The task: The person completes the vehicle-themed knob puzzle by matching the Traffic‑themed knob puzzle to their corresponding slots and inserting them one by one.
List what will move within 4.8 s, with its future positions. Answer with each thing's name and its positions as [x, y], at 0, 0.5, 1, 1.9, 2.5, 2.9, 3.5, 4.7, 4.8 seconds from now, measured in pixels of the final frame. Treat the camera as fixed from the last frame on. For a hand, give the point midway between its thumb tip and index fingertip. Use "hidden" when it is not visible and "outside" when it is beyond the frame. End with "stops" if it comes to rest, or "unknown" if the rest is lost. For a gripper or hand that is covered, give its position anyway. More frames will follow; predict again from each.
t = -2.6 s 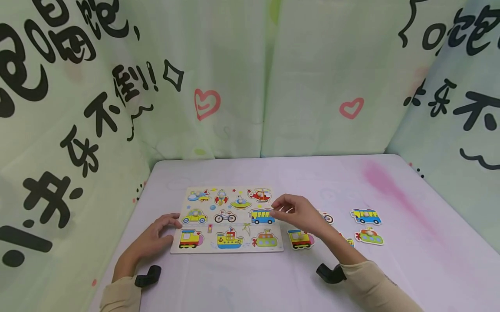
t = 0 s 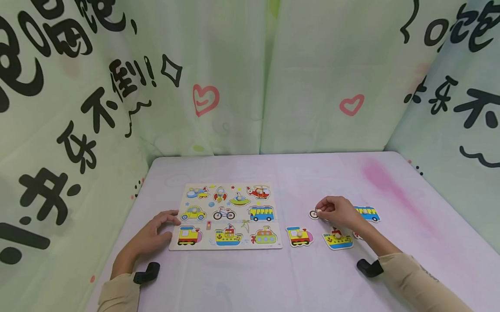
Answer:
bicycle puzzle piece: [320, 213] [316, 209] [306, 208] [271, 209] [255, 210] [244, 212] [234, 213] [225, 214] [225, 214]
right hand: [322, 211] [318, 205] [308, 205] [275, 206] [259, 208] [249, 209] [239, 210] [230, 212] [230, 212]

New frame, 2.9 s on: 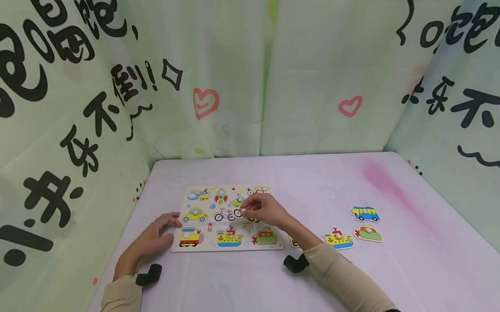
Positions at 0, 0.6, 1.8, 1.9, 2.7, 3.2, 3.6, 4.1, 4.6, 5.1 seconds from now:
bicycle puzzle piece: [245, 213] [235, 214] [226, 216] stops
right hand: [249, 210] [240, 211] [231, 213] [230, 213] [230, 210] [234, 208] [245, 206] [253, 207] [272, 207] [296, 208]

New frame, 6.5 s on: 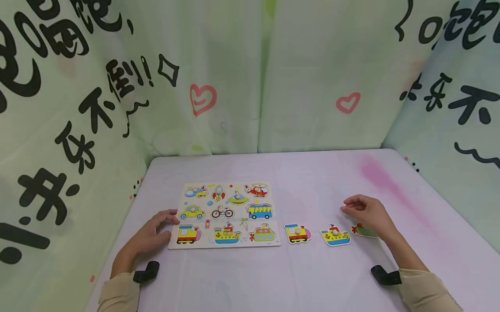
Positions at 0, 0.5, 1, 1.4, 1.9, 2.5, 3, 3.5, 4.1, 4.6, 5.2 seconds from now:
blue bus puzzle piece: hidden [362, 209] [363, 209] [362, 209] [362, 209] [365, 204] [349, 202] [335, 203] [314, 203] [300, 203] [283, 206]
right hand: [347, 206] [357, 207] [362, 209] [364, 208] [365, 207] [365, 202] [350, 200] [335, 201] [316, 201] [303, 200] [286, 203]

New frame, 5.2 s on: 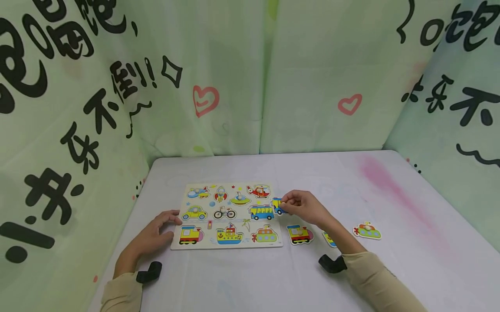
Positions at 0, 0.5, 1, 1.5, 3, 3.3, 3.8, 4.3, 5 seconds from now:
blue bus puzzle piece: [285, 206] [276, 206] [267, 208] [264, 210] stops
right hand: [288, 203] [279, 204] [272, 206] [268, 208] [271, 212] [275, 217] [285, 223] [296, 225] [302, 231]

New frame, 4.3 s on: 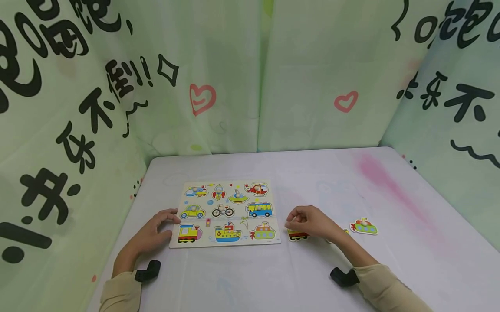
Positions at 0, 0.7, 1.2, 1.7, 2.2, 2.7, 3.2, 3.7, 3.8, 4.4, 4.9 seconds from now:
red and yellow train puzzle piece: [298, 232] [297, 231] [297, 228] [286, 229] [267, 229] [247, 228] [226, 229] [204, 235] [202, 234] [192, 232] [189, 233]
right hand: [293, 223] [300, 228] [300, 227] [289, 227] [270, 228] [252, 227] [230, 227] [210, 233] [208, 233] [198, 231] [196, 232]

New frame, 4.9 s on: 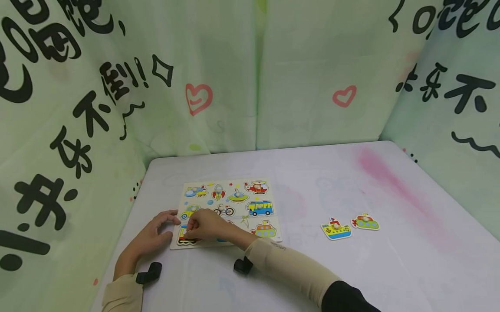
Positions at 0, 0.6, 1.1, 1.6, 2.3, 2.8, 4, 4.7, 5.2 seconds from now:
right hand: [196, 233] [194, 232] [198, 233] [207, 234] [230, 232] [251, 228] [291, 222] [316, 221] [329, 222]

